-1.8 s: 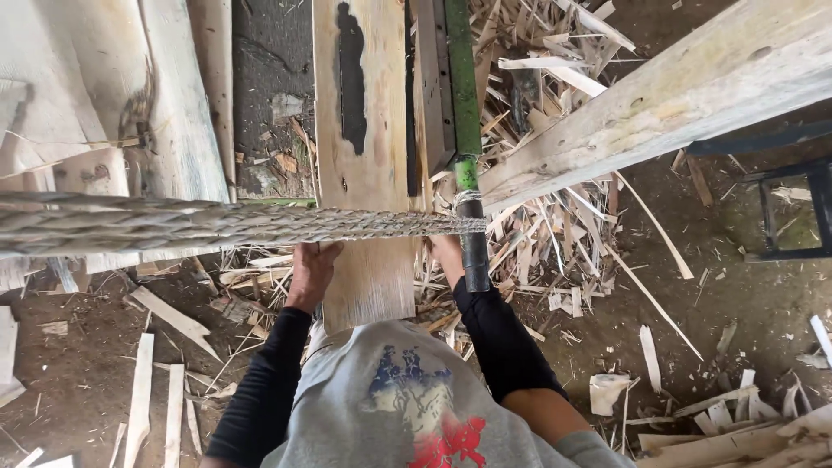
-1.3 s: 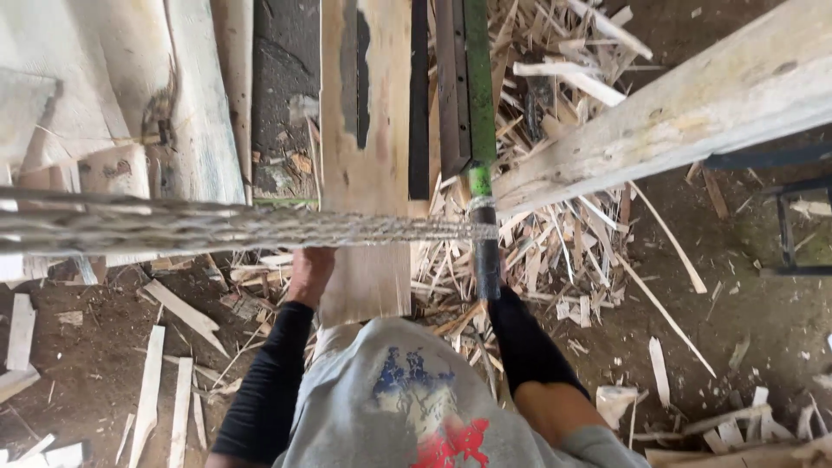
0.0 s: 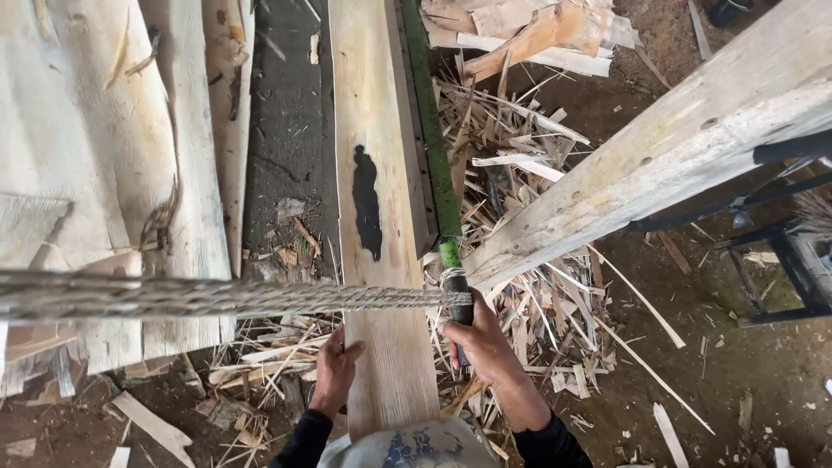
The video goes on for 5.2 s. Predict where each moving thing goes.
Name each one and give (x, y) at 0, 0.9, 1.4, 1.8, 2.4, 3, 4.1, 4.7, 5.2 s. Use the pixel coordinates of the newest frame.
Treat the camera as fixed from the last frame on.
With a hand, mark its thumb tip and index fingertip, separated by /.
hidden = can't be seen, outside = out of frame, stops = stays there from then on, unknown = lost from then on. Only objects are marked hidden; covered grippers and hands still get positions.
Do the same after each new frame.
green lever cutter blade with black handle: (441, 189) (425, 184) (430, 185) (428, 218) (430, 207) (423, 228) (426, 213) (433, 199) (427, 200)
long veneer sheet with dark hole: (380, 234) (366, 203) (379, 208) (384, 210) (372, 172) (370, 167) (351, 180) (371, 222) (374, 234)
left hand: (362, 345)/(360, 325) (340, 307)/(337, 293) (359, 315)/(351, 295) (375, 313)/(366, 291) (367, 245)/(358, 229) (366, 244)/(357, 224) (338, 287)/(328, 270) (357, 356)/(350, 340) (360, 354)/(349, 337)
right hand: (441, 326)/(449, 292) (439, 332)/(455, 289) (444, 321)/(456, 289) (422, 327)/(436, 302) (432, 330)/(447, 303) (416, 334)/(431, 321) (426, 332)/(442, 307) (427, 321)/(442, 296) (418, 324)/(435, 289)

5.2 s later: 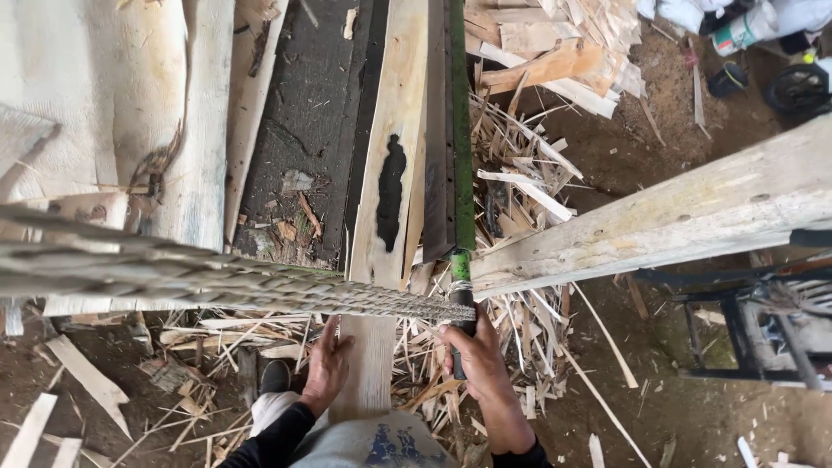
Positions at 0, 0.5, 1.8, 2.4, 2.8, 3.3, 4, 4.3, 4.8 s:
long veneer sheet with dark hole: (387, 221) (358, 208) (369, 196) (389, 201) (397, 188) (382, 217) (391, 201) (388, 203) (384, 192)
left hand: (351, 343)/(340, 322) (332, 326)/(304, 300) (325, 310)/(316, 294) (354, 335)/(335, 317) (383, 330)/(366, 294) (363, 363)/(340, 314) (372, 333)/(363, 315) (364, 350)/(366, 320) (368, 329)/(355, 294)

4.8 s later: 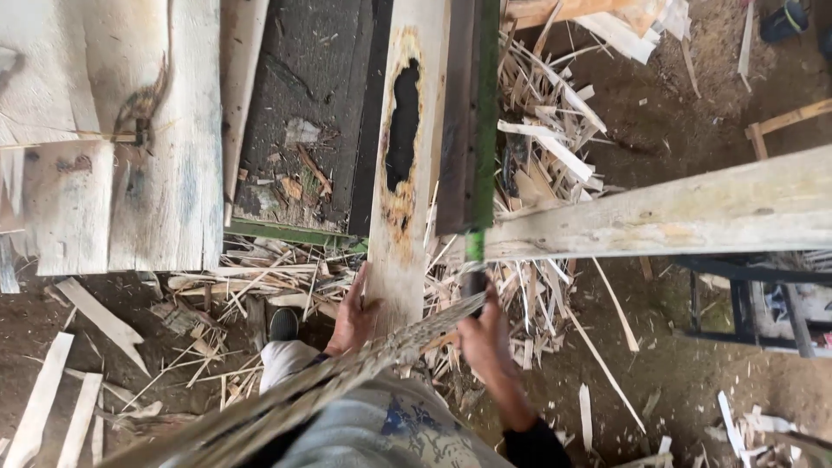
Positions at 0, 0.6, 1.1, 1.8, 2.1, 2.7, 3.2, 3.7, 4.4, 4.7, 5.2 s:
green lever cutter blade with black handle: (478, 175) (489, 182) (496, 173) (479, 191) (487, 191) (500, 189) (500, 189) (500, 189) (494, 190) stops
long veneer sheet with dark hole: (403, 162) (419, 131) (422, 118) (396, 129) (403, 131) (402, 137) (390, 138) (430, 132) (412, 183) (408, 194) (414, 179)
left hand: (381, 305)/(368, 268) (396, 250)/(381, 213) (398, 222)/(383, 187) (360, 256)/(333, 219) (401, 275)/(379, 234) (401, 277)/(376, 239) (371, 276)/(368, 247) (348, 289)/(378, 270) (373, 329)/(362, 290) (371, 340)/(363, 290) (380, 309)/(372, 298)
right hand: (456, 315)/(472, 279) (464, 316)/(479, 291) (475, 314)/(488, 283) (449, 319)/(467, 295) (461, 315)/(465, 292) (395, 282)/(384, 286) (435, 341)/(435, 346) (443, 344)/(445, 354) (466, 319)/(475, 288) (464, 323)/(479, 287) (457, 324)/(474, 292)

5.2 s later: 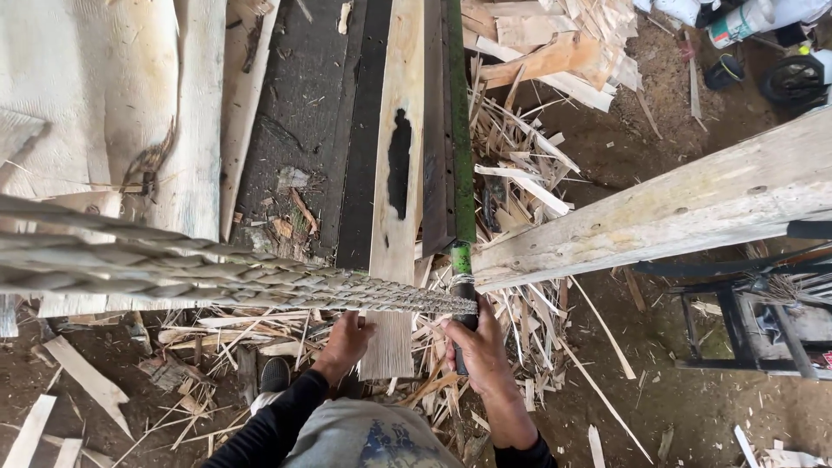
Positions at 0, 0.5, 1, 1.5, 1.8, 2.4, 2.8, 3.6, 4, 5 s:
green lever cutter blade with black handle: (462, 192) (458, 194) (453, 198) (448, 211) (453, 199) (442, 221) (445, 212) (421, 180) stops
long veneer sheet with dark hole: (397, 195) (397, 191) (397, 194) (396, 194) (399, 155) (406, 155) (365, 151) (299, 126) stops
left hand: (374, 324)/(366, 315) (381, 333)/(367, 294) (379, 330)/(364, 286) (375, 324)/(368, 285) (381, 267)/(369, 240) (386, 234)/(384, 220) (340, 253)/(337, 233) (363, 217)/(344, 198) (361, 212)/(340, 195) (359, 212)/(335, 194)
right hand: (444, 323)/(459, 292) (442, 322)/(457, 293) (444, 326)/(454, 297) (437, 332)/(450, 306) (438, 325)/(453, 301) (422, 327)/(438, 314) (430, 329)/(448, 308) (414, 295)/(417, 283) (414, 245)/(425, 245) (453, 73)/(467, 43)

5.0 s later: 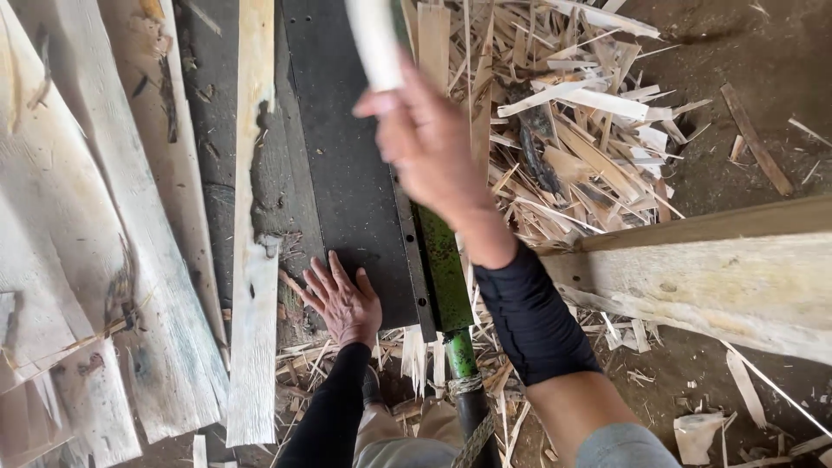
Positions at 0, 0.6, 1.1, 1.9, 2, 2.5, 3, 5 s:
thin white veneer strip: (374, 39) hidden hidden hidden hidden (239, 45) stops
bunch of long veneer strips: (435, 52) (435, 52) (435, 52) (459, 101) (460, 102) (453, 123) (508, 225) outside
left hand: (359, 270)/(327, 253) (366, 283)/(329, 265) (368, 260)/(335, 244) (363, 258)/(331, 242) (365, 259)/(332, 242) (359, 265)/(326, 248) (350, 267)/(317, 249) (330, 387)/(342, 360)
right hand: (386, 100)/(389, 36) (230, 168)/(196, 147) (430, 252)/(454, 236) (422, 252)/(438, 232) (420, 254)/(433, 234) (437, 244)/(443, 242) (456, 191)/(469, 143) unknown

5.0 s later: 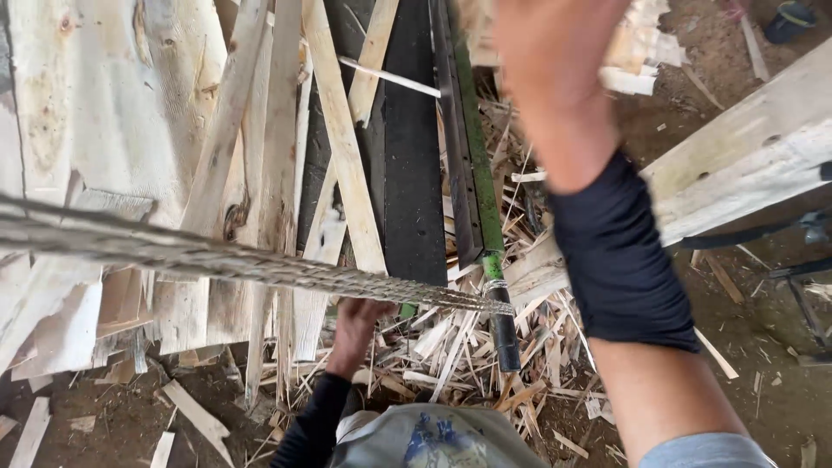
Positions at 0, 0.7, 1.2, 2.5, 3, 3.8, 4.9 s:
green lever cutter blade with black handle: (481, 202) (481, 202) (481, 202) (482, 199) (489, 187) (480, 218) (480, 208)
short veneer strip with brown knots: hidden (112, 354) (163, 272) (267, 231) (316, 216) (357, 207) (388, 241)
left hand: (374, 291)/(381, 285) (226, 253)/(244, 235) (103, 332)/(148, 276) (308, 237)/(299, 231) (369, 217)/(365, 214) (372, 233)/(366, 228) (360, 269)/(361, 253)
right hand: outside (451, 302)/(352, 262) (448, 231)/(420, 231) (479, 320)/(488, 292) (489, 311)/(492, 297) (476, 334)/(491, 312) (473, 328)/(489, 297)

